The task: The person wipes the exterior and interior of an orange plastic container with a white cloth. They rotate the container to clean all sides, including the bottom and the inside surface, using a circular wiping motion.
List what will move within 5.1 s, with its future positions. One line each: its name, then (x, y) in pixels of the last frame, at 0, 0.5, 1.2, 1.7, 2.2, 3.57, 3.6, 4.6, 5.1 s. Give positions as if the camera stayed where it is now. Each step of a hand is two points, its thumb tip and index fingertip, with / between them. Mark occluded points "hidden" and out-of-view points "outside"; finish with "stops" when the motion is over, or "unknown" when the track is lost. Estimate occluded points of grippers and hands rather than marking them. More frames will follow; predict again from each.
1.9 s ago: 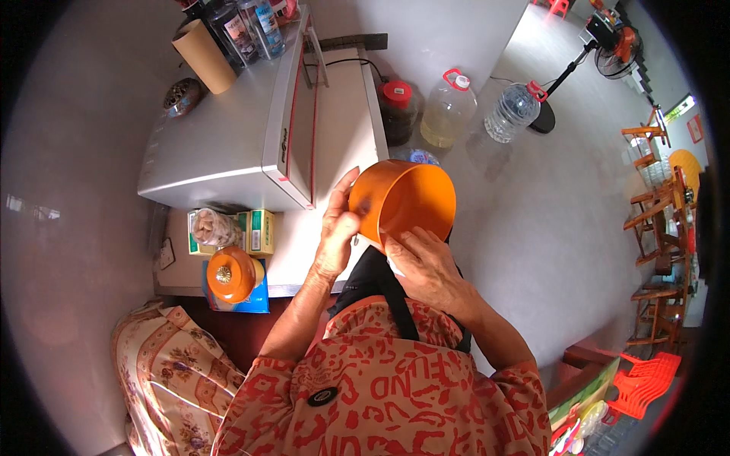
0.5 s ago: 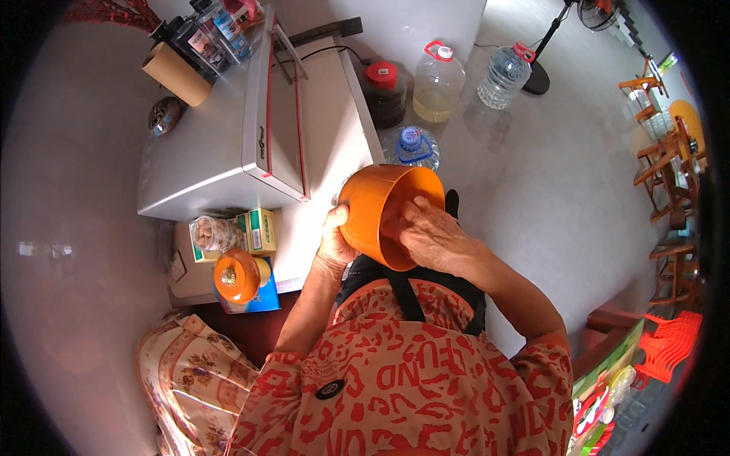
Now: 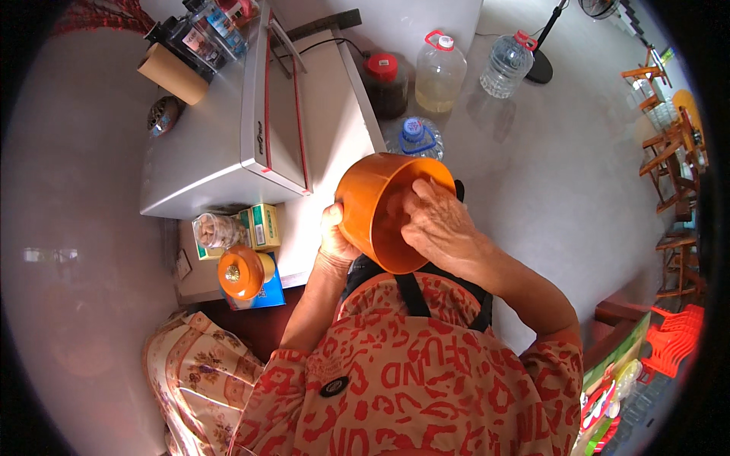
orange round container: (394, 211) (398, 214) (398, 201) (393, 196) (398, 213) stops
white wiping cloth: hidden (402, 273) (401, 250) (399, 256) (409, 214) (420, 208) (423, 205) (395, 264) (416, 204)
left hand: (332, 207)/(365, 181) (336, 206)/(370, 180) (330, 204)/(370, 178) (324, 200)/(359, 182) (344, 213)/(382, 184) (351, 220)/(380, 191) (352, 220)/(381, 190) (339, 201)/(371, 185) (351, 203)/(375, 183)
right hand: (412, 235)/(407, 228) (392, 254)/(379, 243) (390, 244)/(375, 213) (392, 257)/(382, 221) (416, 185)/(413, 163) (412, 191)/(399, 179) (413, 188)/(400, 177) (380, 280)/(370, 241) (413, 187)/(395, 177)

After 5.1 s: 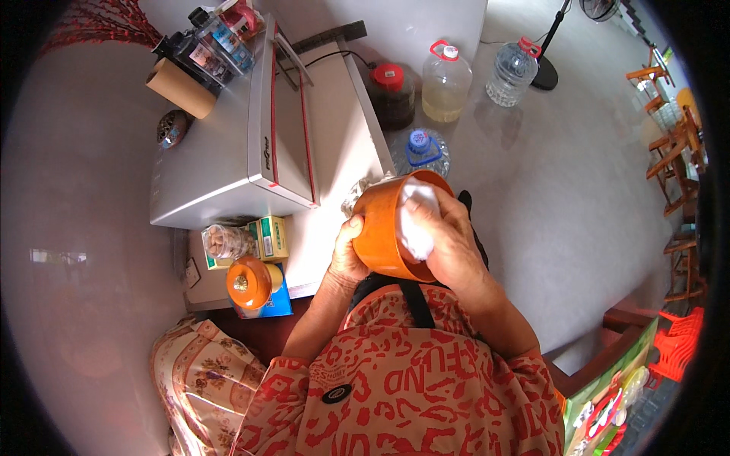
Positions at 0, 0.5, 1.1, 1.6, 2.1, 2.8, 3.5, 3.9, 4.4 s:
white wiping cloth: (417, 219) (395, 261) (411, 238) (396, 255) (418, 247) (404, 230) (387, 243) (401, 220) (391, 234)
left hand: (355, 217)/(380, 197) (334, 229)/(370, 209) (349, 232)/(379, 202) (334, 234)/(364, 206) (344, 237)/(369, 194) (349, 225)/(384, 203) (337, 231)/(373, 207) (340, 228)/(376, 200) (336, 234)/(372, 205)
right hand: (414, 202)/(398, 192) (383, 271)/(371, 236) (409, 219)/(391, 206) (388, 264)/(375, 229) (392, 254)/(399, 241) (396, 221)/(389, 196) (374, 237)/(362, 207) (400, 211)/(397, 182) (382, 221)/(374, 202)

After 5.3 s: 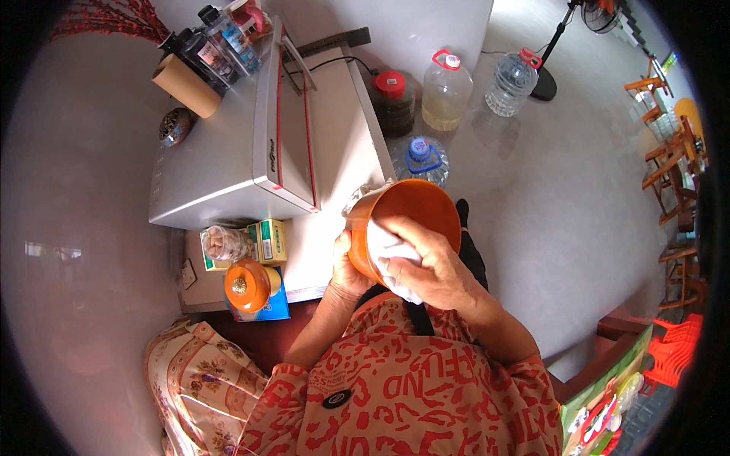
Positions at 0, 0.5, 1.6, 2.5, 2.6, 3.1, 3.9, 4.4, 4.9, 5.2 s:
orange round container: (403, 233) (402, 239) (410, 236) (404, 230) (404, 234) (401, 237) (401, 250) (403, 251) (409, 260) (411, 259)
white wiping cloth: (394, 256) (420, 198) (475, 211) (408, 253) (412, 240) (409, 244) (424, 224) (410, 249) (416, 246) (412, 254)
left hand: (336, 232)/(376, 211) (345, 226)/(382, 207) (369, 233)/(393, 211) (376, 231)/(390, 207) (382, 238)/(389, 207) (388, 248)/(379, 198) (398, 273)/(381, 203) (400, 277)/(386, 204) (405, 286)/(393, 213) (408, 284)/(392, 213)
right hand: (387, 266)/(374, 231) (429, 218)/(415, 196) (438, 248)/(437, 242) (411, 257)/(407, 242) (415, 240)/(412, 227) (413, 263)/(407, 245) (426, 229)/(419, 214) (408, 252)/(404, 233) (417, 249)/(406, 236) (408, 257)/(403, 247)

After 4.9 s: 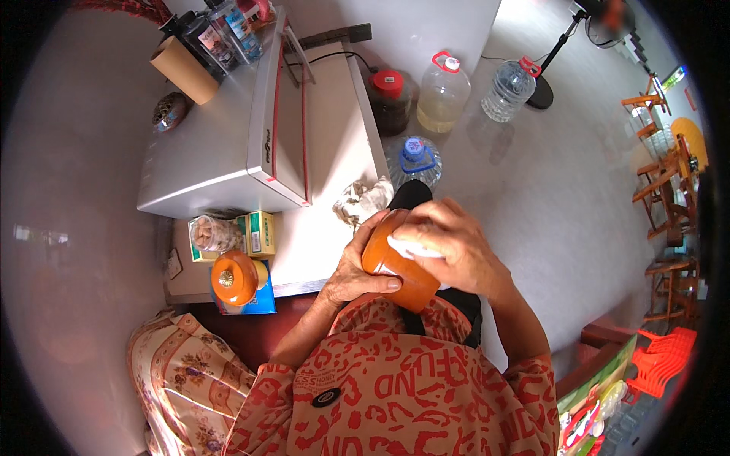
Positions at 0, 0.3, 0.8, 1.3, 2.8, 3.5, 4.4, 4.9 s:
orange round container: (401, 260) (404, 258) (410, 276) (418, 279) (405, 289) (407, 268) (395, 250) (399, 252)
white wiping cloth: (412, 246) (407, 254) (425, 256) (431, 245) (409, 272) (391, 267) (406, 254) (436, 219)
left hand: (397, 285)/(388, 212) (401, 284)/(386, 211) (405, 298)/(396, 222) (412, 306)/(401, 228) (393, 308)/(391, 230) (403, 307)/(386, 213) (383, 294)/(366, 201) (380, 296)/(368, 200)
right hand: (412, 249)/(402, 235) (403, 257)/(399, 246) (406, 251)/(397, 238) (407, 229)/(403, 221) (397, 274)/(388, 258) (389, 268)/(381, 260) (405, 270)/(399, 253) (430, 220)/(423, 202)

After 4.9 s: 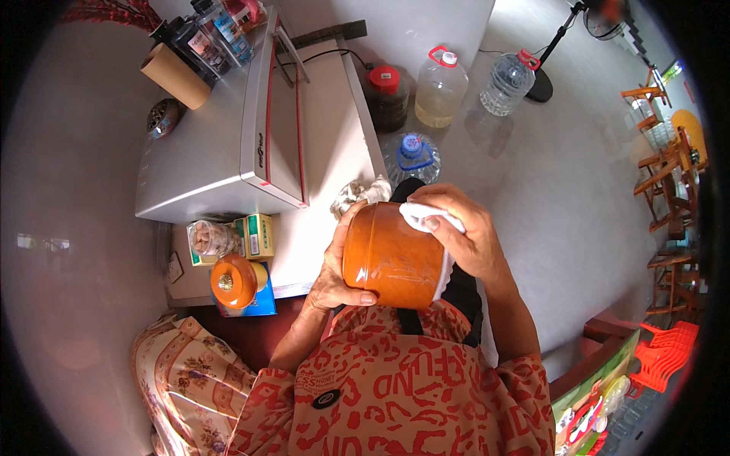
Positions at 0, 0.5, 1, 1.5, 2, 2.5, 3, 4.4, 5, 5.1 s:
orange round container: (395, 254) (397, 263) (399, 262) (407, 272) (416, 285) (395, 268) (391, 271) (369, 216) (388, 234) (390, 233)
white wiping cloth: (431, 221) (435, 233) (415, 257) (425, 227) (397, 261) (428, 218) (435, 223) (417, 249) (413, 208) (414, 205)
left hand: (376, 299)/(363, 201) (375, 308)/(371, 206) (378, 301)/(376, 208) (383, 316)/(382, 218) (396, 331)/(396, 232) (366, 313)/(372, 207) (342, 298)/(369, 225) (345, 215)/(359, 197) (380, 227)/(388, 220) (382, 228)/(389, 222)
right hand: (425, 221)/(418, 204) (438, 239)/(429, 214) (413, 285)/(402, 256) (417, 232)/(405, 216) (397, 261)/(384, 256) (427, 206)/(409, 204) (437, 224)/(423, 197) (407, 242)/(410, 222) (415, 171)/(410, 172) (418, 166)/(411, 171)

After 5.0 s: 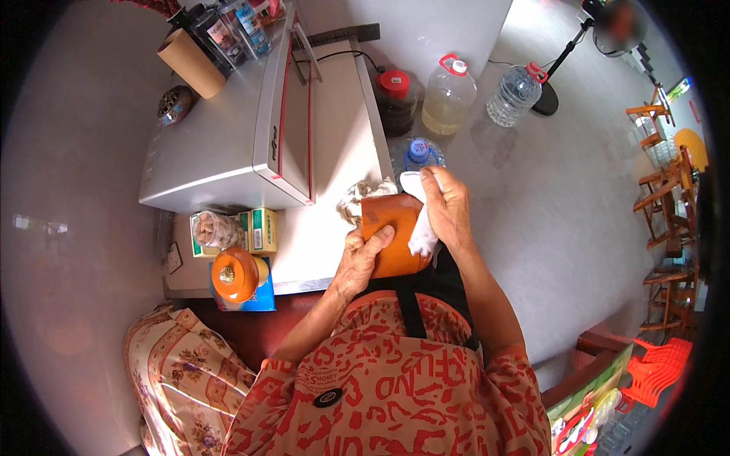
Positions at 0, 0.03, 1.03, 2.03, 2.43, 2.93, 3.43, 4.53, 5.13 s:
orange round container: (396, 235) (398, 234) (400, 236) (400, 227) (384, 219) (382, 221) (392, 235) (395, 234) (394, 218)
white wiping cloth: (421, 211) (422, 208) (415, 211) (392, 191) (394, 222) (412, 202) (422, 224) (427, 228) (430, 257)
left hand: (389, 228)/(396, 221) (391, 228)/(397, 223) (396, 258)/(399, 242) (396, 253)/(397, 239) (374, 228)/(376, 220) (387, 239)/(380, 220) (386, 260)/(382, 233) (371, 257)/(375, 221) (371, 238)/(368, 209)
right hand: (425, 174)/(420, 176) (429, 170)/(421, 174) (415, 217)/(414, 201) (398, 197)/(389, 187) (395, 242)/(384, 222) (413, 199)/(407, 185) (429, 241)/(419, 218) (431, 240)/(420, 217) (427, 270)/(428, 245)

